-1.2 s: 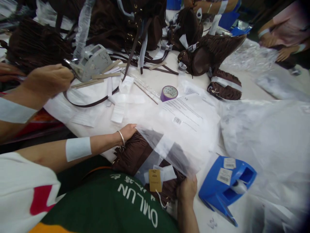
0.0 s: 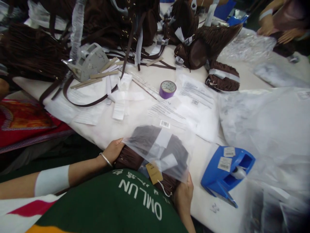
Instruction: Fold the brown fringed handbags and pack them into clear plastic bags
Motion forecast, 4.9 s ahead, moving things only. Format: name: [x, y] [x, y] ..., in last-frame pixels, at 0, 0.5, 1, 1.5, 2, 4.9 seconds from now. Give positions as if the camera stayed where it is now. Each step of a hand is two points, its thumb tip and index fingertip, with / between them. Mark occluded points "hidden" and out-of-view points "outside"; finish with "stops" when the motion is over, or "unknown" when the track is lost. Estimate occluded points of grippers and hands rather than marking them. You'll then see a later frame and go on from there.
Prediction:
brown fringed handbag: [153, 157] [153, 157] [147, 165] [164, 152] [164, 152] hidden
clear plastic bag with barcode: [162, 139] [155, 151] [148, 167] [161, 161] [160, 160] [158, 184]
left hand: [131, 139]/[134, 143] [119, 159]/[125, 159] [112, 177]/[116, 178] [119, 164]/[136, 165] [138, 163]/[144, 158] [151, 194]/[154, 186]

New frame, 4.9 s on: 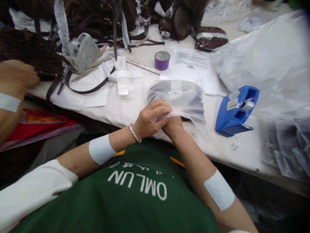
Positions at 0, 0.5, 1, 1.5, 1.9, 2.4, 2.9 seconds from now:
clear plastic bag with barcode: [177, 109] [175, 113] [177, 113] [171, 117] [165, 120] [167, 115] [168, 112]
left hand: [173, 118]/[174, 115] [169, 112]/[170, 112] [151, 129]/[166, 121] [137, 133]/[155, 133] [125, 126]/[132, 122] [141, 107]/[142, 111] [203, 132]/[196, 132]

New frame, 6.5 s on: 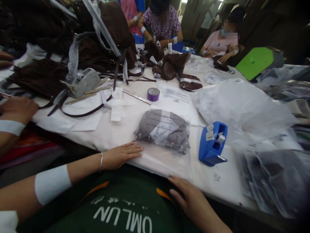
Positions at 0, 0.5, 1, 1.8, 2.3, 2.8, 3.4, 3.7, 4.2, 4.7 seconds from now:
brown fringed handbag: [163, 131] [163, 131] [163, 131] [159, 139] [164, 139] [164, 139] [163, 140] [161, 140] [157, 139] [153, 139]
left hand: [123, 158]/[143, 157] [120, 157]/[140, 152] [123, 158]/[137, 149] [137, 129]/[132, 129] [160, 140]/[156, 139] [160, 140]/[155, 139] [159, 140]/[155, 139] [159, 140]/[156, 139] [158, 141]/[155, 140] [145, 137]/[143, 137]
right hand: [173, 192]/[167, 179] [197, 175]/[187, 163] [189, 173]/[182, 161] [181, 160]/[177, 164] [207, 161]/[200, 165] [229, 158]/[222, 156] [231, 160]/[244, 156] [216, 166]/[235, 160] [176, 138]/[179, 122] [167, 131]/[167, 135]

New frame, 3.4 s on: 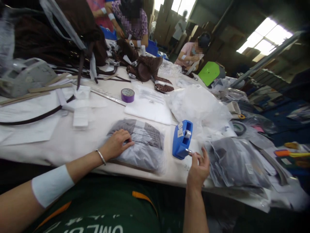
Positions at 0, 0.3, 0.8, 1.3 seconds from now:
brown fringed handbag: [137, 142] [135, 143] [131, 142] [126, 143]
left hand: [134, 142]/[130, 142] [133, 143]/[130, 142] [133, 144]/[129, 143] [118, 141]/[116, 141]
right hand: [194, 152]/[203, 147] [184, 159]/[197, 151] [151, 139]/[153, 123] [141, 133]/[141, 136]

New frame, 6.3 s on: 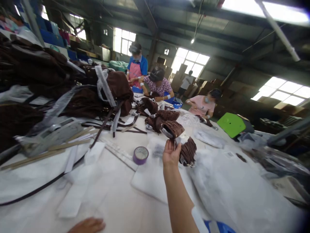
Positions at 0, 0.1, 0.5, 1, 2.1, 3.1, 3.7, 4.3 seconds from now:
brown fringed handbag: [179, 140] [174, 154] outside outside outside outside outside outside
right hand: [180, 147]/[174, 142] [178, 163]/[172, 156] outside outside outside outside outside outside

